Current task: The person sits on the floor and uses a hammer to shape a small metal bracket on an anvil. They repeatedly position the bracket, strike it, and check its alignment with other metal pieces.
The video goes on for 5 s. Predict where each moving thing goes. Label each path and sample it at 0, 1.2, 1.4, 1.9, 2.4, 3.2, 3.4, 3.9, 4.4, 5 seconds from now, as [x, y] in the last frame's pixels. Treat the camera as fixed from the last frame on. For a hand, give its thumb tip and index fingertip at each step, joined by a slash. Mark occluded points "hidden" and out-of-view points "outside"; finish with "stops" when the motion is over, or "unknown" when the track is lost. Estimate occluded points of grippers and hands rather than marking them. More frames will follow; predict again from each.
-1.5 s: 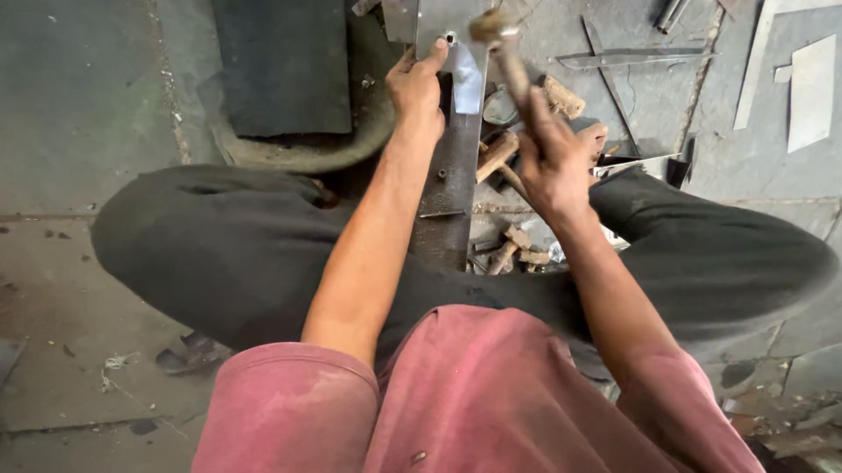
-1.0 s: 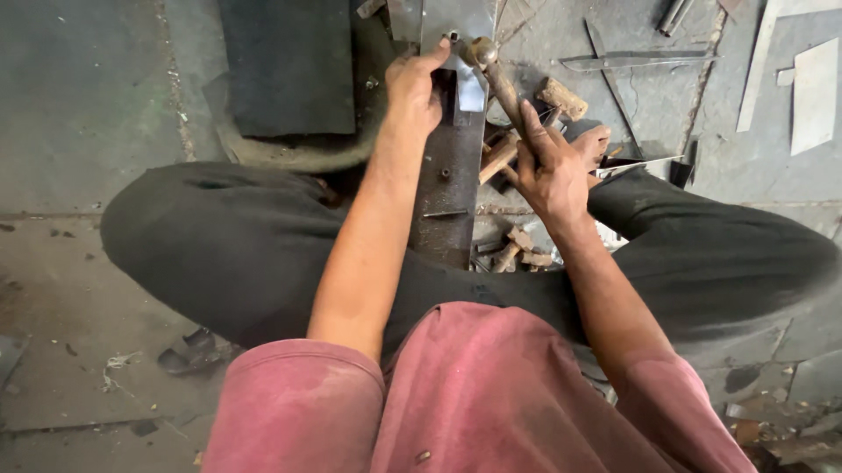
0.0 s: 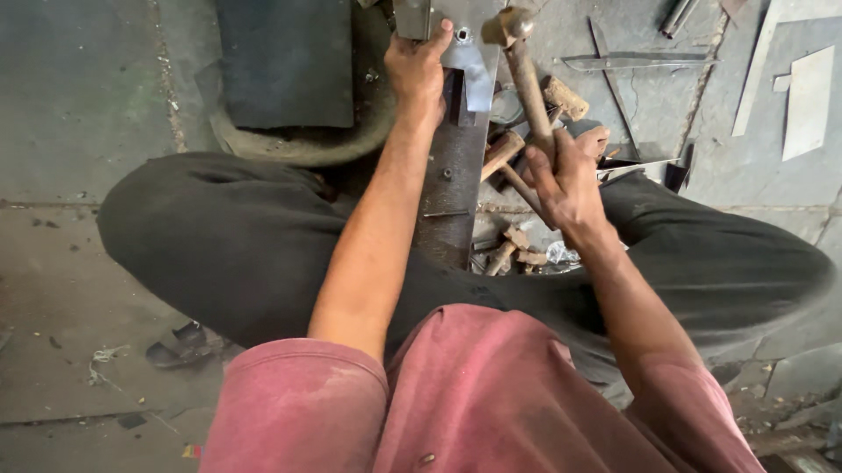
ball-peen hammer with wooden handle: [528, 87] [556, 82] [525, 88] [555, 79] [612, 77] [630, 74] [542, 84] [579, 82] [632, 89] [574, 72]
small bent sheet-metal bracket: [459, 38] [463, 39] [463, 38] [467, 40] [465, 41] [469, 43] [469, 37] [471, 51] [470, 45] [474, 43]
right hand: [534, 153]/[540, 151] [547, 152]/[556, 152] [533, 155]/[545, 150] [547, 145]/[557, 140] [575, 141]/[576, 132] [582, 137]/[581, 130] [544, 144]/[559, 141] [557, 140]/[563, 139] [576, 135]/[577, 130] [563, 139]/[566, 135]

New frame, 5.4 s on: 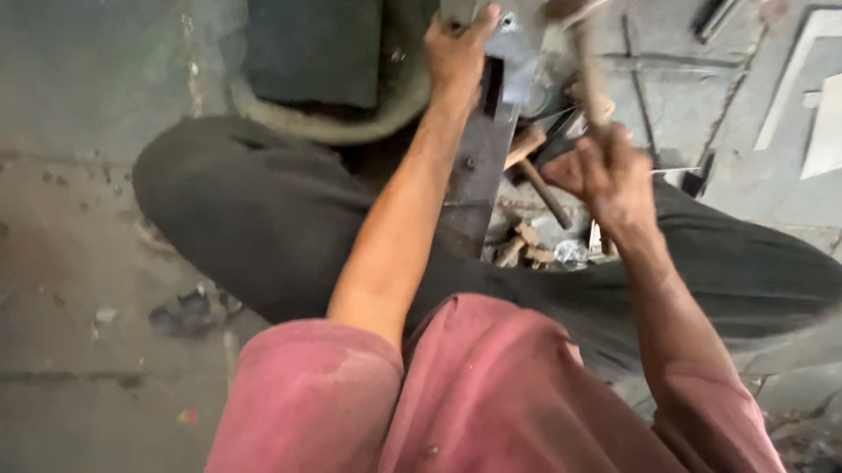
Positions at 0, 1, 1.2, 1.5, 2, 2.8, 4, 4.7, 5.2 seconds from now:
ball-peen hammer with wooden handle: [589, 72] [621, 94] [635, 81] [559, 88] [617, 79] [595, 90] [597, 22] [570, 7] [593, 55]
small bent sheet-metal bracket: [507, 29] [508, 41] [508, 40] [508, 39] [512, 45] [505, 47] [494, 74] [477, 24] [494, 30]
left hand: [496, 8]/outside [496, 13]/[484, 15] unknown
right hand: [585, 149]/[585, 143] [576, 146]/[577, 149] [595, 138]/[600, 140] [561, 143]/[573, 141] [584, 139]/[587, 128] [578, 139]/[588, 140] [547, 59]/[564, 49] [531, 32]/[542, 39] [564, 114]/[592, 82]

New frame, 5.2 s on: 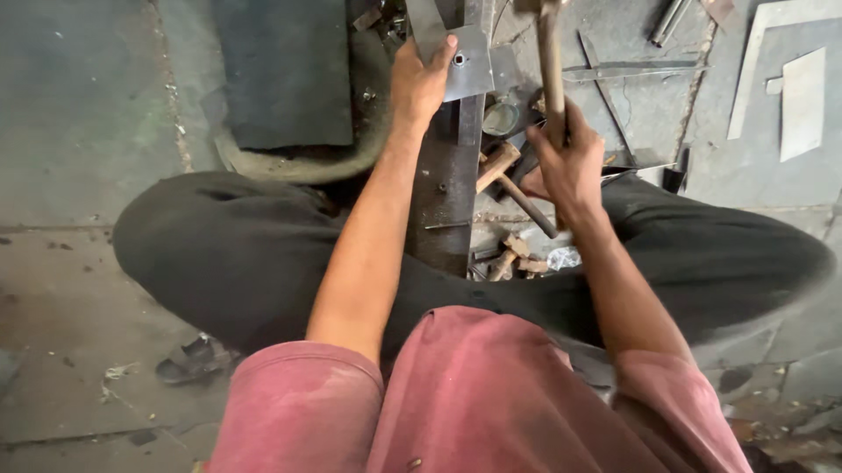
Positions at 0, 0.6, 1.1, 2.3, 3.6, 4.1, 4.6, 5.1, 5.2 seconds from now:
ball-peen hammer with wooden handle: [551, 72] [528, 97] [549, 93] [591, 94] [592, 108] [524, 109] [551, 73] [632, 78] [588, 97]
right hand: [533, 130]/[555, 97] [536, 159]/[554, 108] [545, 156]/[558, 152] [564, 152]/[572, 151] [564, 148]/[565, 150] [540, 170]/[544, 164] [557, 147]/[550, 148] [587, 141]/[589, 139] [571, 144]/[568, 132]

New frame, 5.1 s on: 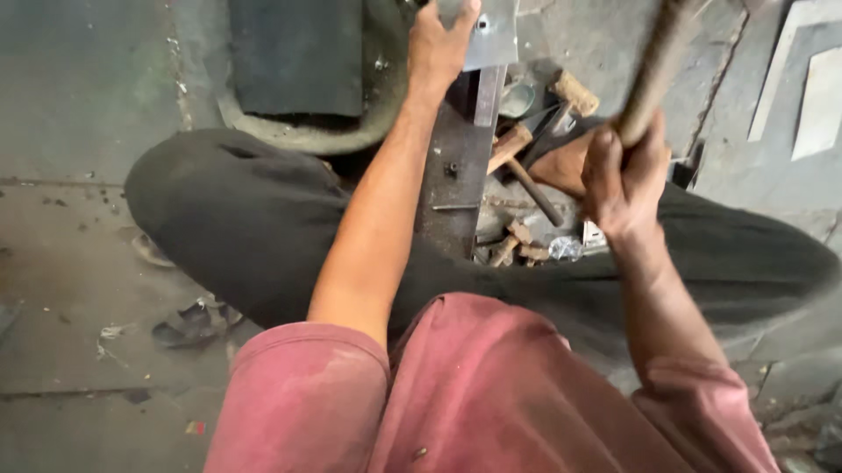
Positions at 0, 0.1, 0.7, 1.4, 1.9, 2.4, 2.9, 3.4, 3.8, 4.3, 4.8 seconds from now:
ball-peen hammer with wooden handle: [657, 63] [609, 80] [638, 52] [557, 72] [577, 80] [573, 89] [534, 85] [538, 68] [530, 77] [547, 80] [533, 71]
small bent sheet-metal bracket: [483, 28] [484, 27] [490, 27] [489, 25] [489, 23] [486, 25] [485, 26] [482, 24] [481, 22] [502, 29] [500, 32]
left hand: [480, 1]/[452, 3] outside/[461, 2] outside/[455, 3] outside outside [447, 58]/[470, 31] [470, 24]/outside [468, 19]/[459, 13] [468, 18]/[461, 12] [482, 49]/[465, 26] [482, 50]/[467, 34]
right hand: [603, 126]/[605, 125] [586, 129]/[584, 116] [594, 112]/[597, 111] [556, 134]/[568, 121] [566, 138]/[579, 136] [552, 143]/[556, 156] [536, 145]/[554, 107] [552, 133]/[572, 84] [533, 139]/[550, 93] [541, 146]/[563, 105] [533, 131]/[552, 90]

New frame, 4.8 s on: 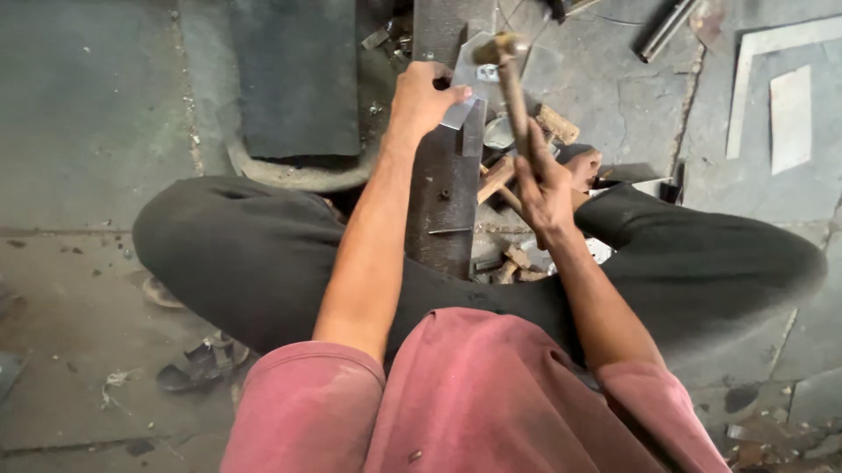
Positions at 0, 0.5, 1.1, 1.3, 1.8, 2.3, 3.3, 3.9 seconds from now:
ball-peen hammer with wooden handle: [514, 105] [561, 102] [527, 126] [536, 117] [542, 81] [515, 41] hidden hidden
small bent sheet-metal bracket: [482, 74] [479, 83] [464, 87] [464, 89] [450, 93] [418, 46] [429, 37] [393, 15]
left hand: [467, 90]/[452, 77] [452, 80]/[445, 66] [441, 63]/[433, 49] [438, 70]/[428, 57] [441, 78]/[415, 58] [401, 33]/[396, 31] [420, 29]/[414, 25] [388, 9]/[382, 12]
right hand: [520, 159]/[534, 121] [552, 161]/[575, 124] [551, 160]/[540, 159] [538, 174]/[553, 137] [542, 100]/[543, 71] [438, 109]/[488, 64] [458, 221]/[465, 208] [669, 247]/[675, 247]

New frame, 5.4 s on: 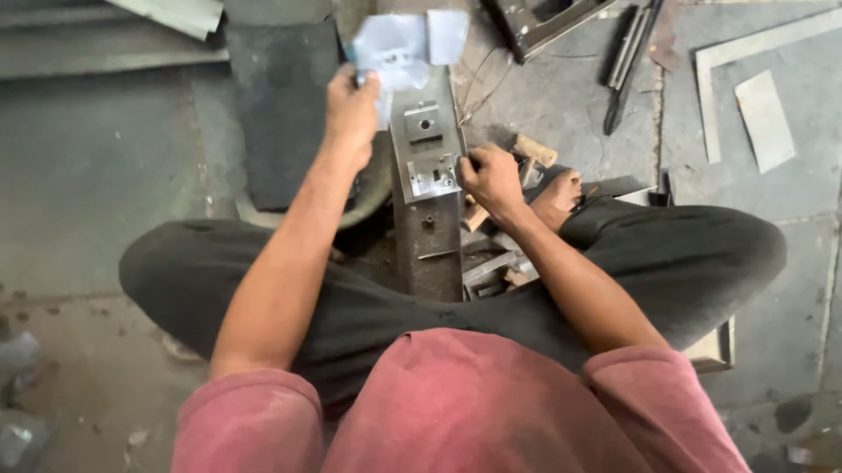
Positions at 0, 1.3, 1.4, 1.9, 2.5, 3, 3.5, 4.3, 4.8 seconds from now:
small bent sheet-metal bracket: [399, 55] [431, 122] [430, 122] [429, 121] [428, 121] [418, 107] [414, 88] stops
rectangular metal lock case: [429, 137] [429, 135] [429, 135] [428, 132] [426, 131] [413, 112] [419, 94] stops
left hand: [372, 73]/[374, 67] [429, 135]/[382, 88] [430, 135]/[381, 88] [430, 138]/[380, 86] [427, 135]/[399, 99] [383, 98]/[373, 84] [321, 27]/[349, 52] [290, 79]/[318, 107] [330, 54]/[318, 47]
right hand: [460, 158]/[466, 155] [467, 120]/[466, 127] [463, 121]/[462, 126] [468, 109]/[469, 109] [463, 115]/[465, 116] [480, 111]/[488, 103] [671, 353]/[671, 365] [406, 360]/[411, 359] [583, 371]/[579, 381]

